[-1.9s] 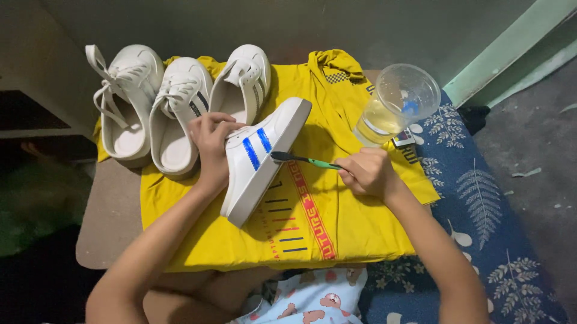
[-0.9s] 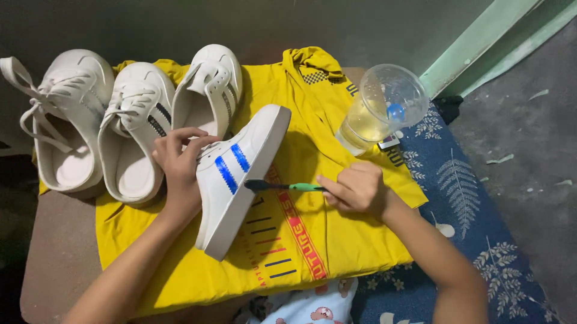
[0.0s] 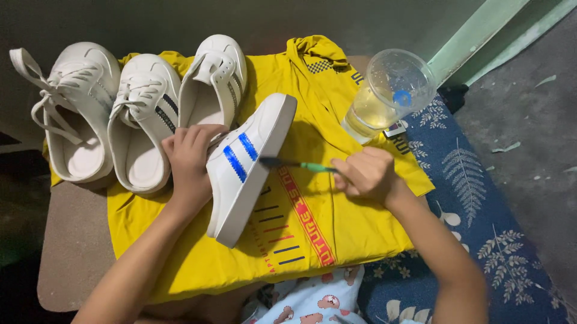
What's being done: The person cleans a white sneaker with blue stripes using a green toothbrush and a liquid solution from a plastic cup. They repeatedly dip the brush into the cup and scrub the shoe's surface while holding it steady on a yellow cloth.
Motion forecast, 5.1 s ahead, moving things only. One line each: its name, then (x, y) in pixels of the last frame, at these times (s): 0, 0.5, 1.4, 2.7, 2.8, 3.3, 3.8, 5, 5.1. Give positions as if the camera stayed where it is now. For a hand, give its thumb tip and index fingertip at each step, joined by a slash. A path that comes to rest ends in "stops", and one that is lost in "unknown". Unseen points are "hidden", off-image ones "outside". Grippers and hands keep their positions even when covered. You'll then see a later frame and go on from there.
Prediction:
green and black toothbrush: (311, 167) (316, 156) (308, 177) (315, 155) (312, 162) (308, 175) (309, 166) (315, 153) (314, 158)
left hand: (236, 149)/(228, 130) (237, 149)/(231, 129) (229, 140)/(231, 122) (234, 145)/(233, 125) (234, 145)/(233, 125) (236, 147)/(232, 125) (233, 144)/(232, 125) (223, 138)/(231, 123) (227, 137)/(230, 120)
right hand: (338, 175)/(333, 160) (336, 169)/(337, 155) (338, 182)/(334, 166) (336, 167)/(333, 149) (333, 174)/(332, 157) (334, 184)/(326, 162) (335, 177)/(332, 160) (334, 161)/(331, 156) (335, 164)/(330, 160)

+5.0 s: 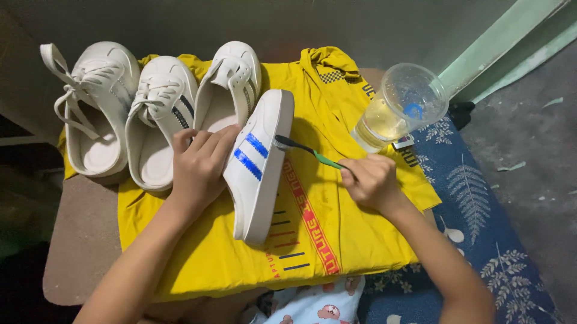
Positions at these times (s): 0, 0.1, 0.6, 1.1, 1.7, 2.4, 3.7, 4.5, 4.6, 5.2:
green and black toothbrush: (323, 159) (321, 164) (326, 157) (323, 168) (324, 164) (327, 158) (325, 163) (315, 188) (322, 172) (317, 173)
right hand: (342, 169)/(339, 163) (342, 171)/(337, 167) (346, 167)/(339, 155) (343, 175)/(351, 178) (339, 168)/(353, 178) (342, 163)/(355, 174) (343, 172)/(352, 172) (334, 196)/(341, 186) (343, 182)/(348, 176) (334, 184)/(341, 174)

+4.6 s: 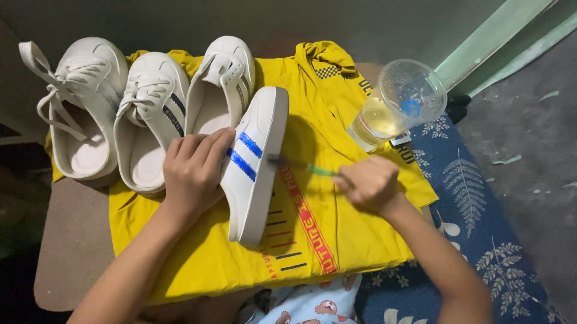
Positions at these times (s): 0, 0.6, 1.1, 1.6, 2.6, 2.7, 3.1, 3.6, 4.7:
green and black toothbrush: (318, 171) (313, 173) (317, 173) (316, 172) (319, 169) (320, 170) (324, 170) (327, 164) (471, 55)
left hand: (225, 144)/(233, 129) (227, 143)/(233, 130) (226, 134)/(226, 129) (208, 139)/(216, 136) (207, 149)/(219, 138) (208, 146)/(219, 136) (213, 142)/(217, 138) (220, 146)/(220, 138) (236, 156)/(217, 131)
right hand: (340, 180)/(345, 174) (331, 183)/(338, 172) (334, 183)/(342, 172) (334, 181)/(342, 172) (336, 178)/(342, 171) (337, 180)/(343, 171) (337, 182)/(344, 172) (338, 176)/(345, 167) (524, 41)/(532, 41)

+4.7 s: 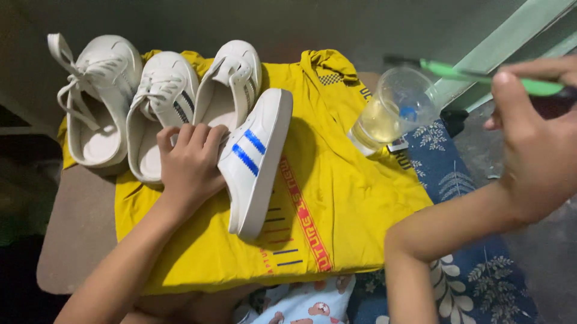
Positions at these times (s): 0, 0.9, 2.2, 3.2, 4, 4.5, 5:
green and black toothbrush: (464, 75) (452, 101) (392, 106) (393, 107) (434, 147) (454, 131) (440, 145)
left hand: (238, 154)/(222, 128) (230, 148)/(224, 125) (224, 140)/(223, 126) (228, 146)/(221, 127) (231, 147)/(221, 128) (237, 150)/(222, 132) (236, 149)/(222, 132)
right hand: (512, 66)/(520, 66) (464, 79)/(476, 80) (397, 84)/(412, 78) (394, 83)/(410, 87) (471, 173)/(480, 167) (473, 156)/(477, 150) (455, 165)/(456, 161)

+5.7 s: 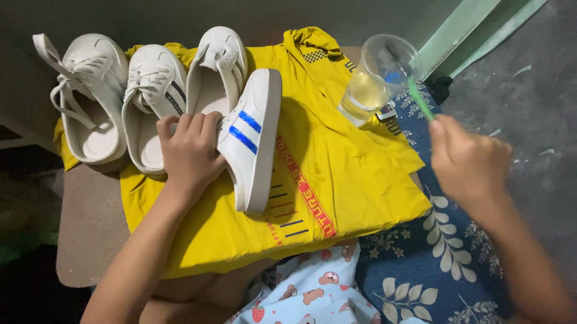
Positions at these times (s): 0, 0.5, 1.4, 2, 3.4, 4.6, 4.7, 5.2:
green and black toothbrush: (420, 101) (433, 95) (314, 139) (315, 164) (318, 139) (313, 144) (311, 160) (313, 145)
left hand: (229, 129)/(217, 114) (235, 132)/(221, 107) (221, 120)/(226, 110) (223, 122)/(227, 109) (237, 126)/(231, 112) (234, 123)/(232, 110) stops
right hand: (439, 125)/(439, 121) (446, 118)/(448, 98) (334, 151)/(341, 141) (336, 168)/(335, 154) (330, 149)/(329, 142) (333, 152)/(326, 147) (331, 164)/(326, 160) (335, 153)/(328, 144)

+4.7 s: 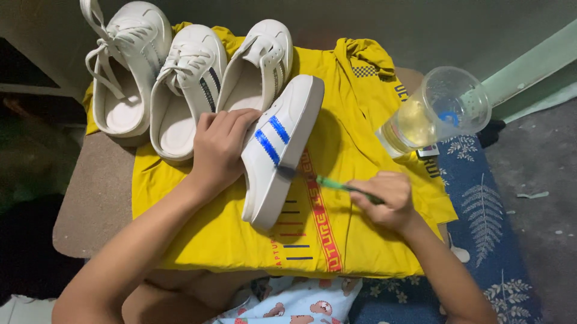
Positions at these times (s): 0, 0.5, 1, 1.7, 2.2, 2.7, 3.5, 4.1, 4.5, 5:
green and black toothbrush: (331, 183) (337, 167) (323, 193) (325, 190) (344, 166) (342, 166) (336, 170) (346, 163) (345, 163) (341, 168)
left hand: (259, 127)/(260, 113) (257, 127)/(261, 113) (261, 131)/(260, 112) (261, 130)/(261, 113) (265, 132)/(263, 114) (267, 131)/(263, 113) (270, 133)/(263, 113) (264, 129)/(262, 111) stops
right hand: (351, 192)/(346, 187) (358, 182)/(353, 169) (349, 204)/(340, 187) (352, 200)/(350, 186) (369, 182)/(362, 163) (367, 183)/(365, 171) (358, 190)/(357, 176) (368, 181)/(367, 171) (368, 181)/(367, 168) (365, 187)/(364, 174)

